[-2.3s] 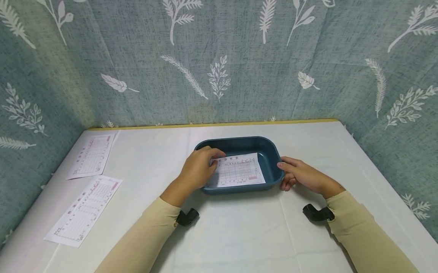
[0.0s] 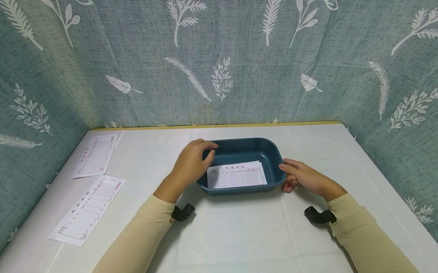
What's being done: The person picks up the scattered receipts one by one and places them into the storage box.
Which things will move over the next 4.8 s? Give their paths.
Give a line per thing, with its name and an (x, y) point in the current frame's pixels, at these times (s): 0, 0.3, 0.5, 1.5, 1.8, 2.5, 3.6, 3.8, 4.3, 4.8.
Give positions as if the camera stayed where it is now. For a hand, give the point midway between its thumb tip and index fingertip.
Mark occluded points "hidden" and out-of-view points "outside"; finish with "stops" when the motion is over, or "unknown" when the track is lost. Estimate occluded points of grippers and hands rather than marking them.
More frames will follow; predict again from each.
left hand: (211, 150) (209, 149) (208, 148) (186, 148) (170, 150) (141, 161) (95, 181) (93, 185) (88, 192) (86, 195)

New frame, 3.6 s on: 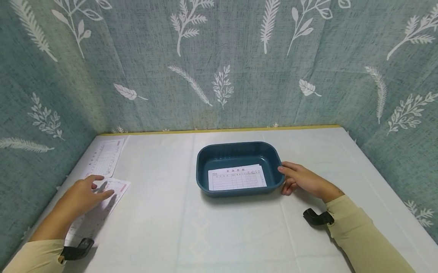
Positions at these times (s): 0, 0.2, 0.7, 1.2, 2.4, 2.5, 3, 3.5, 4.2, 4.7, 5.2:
white receipt with red print: (98, 212) (98, 212) (98, 212) (98, 210) (97, 210) (96, 210) (96, 211) (95, 211) (96, 206) (99, 202) (106, 198)
left hand: (103, 182) (101, 187) (95, 193) (94, 196) (94, 198) (94, 198) (95, 198) (91, 197) (87, 189) (90, 185) (96, 181)

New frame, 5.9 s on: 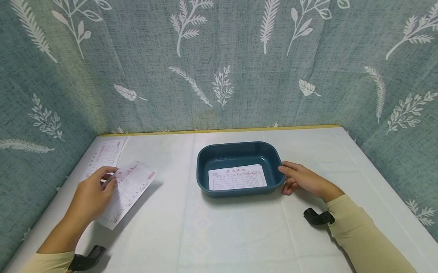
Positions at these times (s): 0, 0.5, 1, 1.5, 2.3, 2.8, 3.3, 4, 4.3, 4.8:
white receipt with red print: (123, 193) (137, 190) (150, 188) (166, 187) (193, 184) (203, 182) (211, 176) (216, 171) (219, 171) (224, 171)
left hand: (113, 175) (128, 173) (142, 170) (156, 169) (183, 169) (192, 170) (198, 166) (202, 161) (204, 160) (209, 160)

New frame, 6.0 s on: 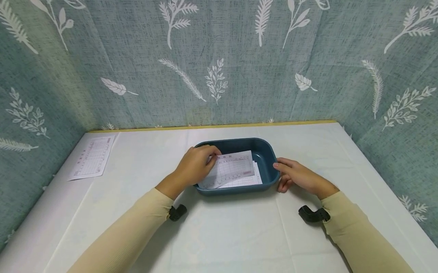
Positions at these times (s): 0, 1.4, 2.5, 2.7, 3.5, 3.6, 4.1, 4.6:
left hand: (214, 157) (215, 162) (214, 163) stops

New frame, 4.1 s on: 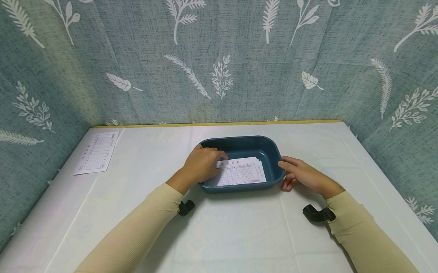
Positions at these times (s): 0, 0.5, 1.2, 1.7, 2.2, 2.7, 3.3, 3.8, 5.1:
left hand: (219, 164) (219, 164) (216, 147) (194, 138) (178, 135) (161, 137) (138, 143) (122, 147) (91, 158)

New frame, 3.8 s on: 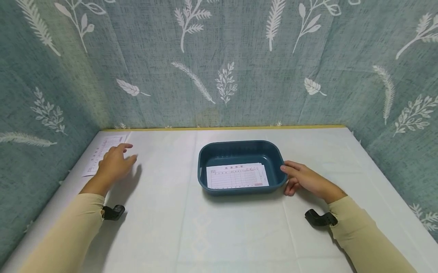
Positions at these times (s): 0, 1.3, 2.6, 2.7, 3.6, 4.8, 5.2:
white receipt with red print: (103, 152) (103, 152) (106, 153) (107, 153) (108, 152) (116, 152) (116, 151)
left hand: (130, 150) (100, 160) (89, 165) stops

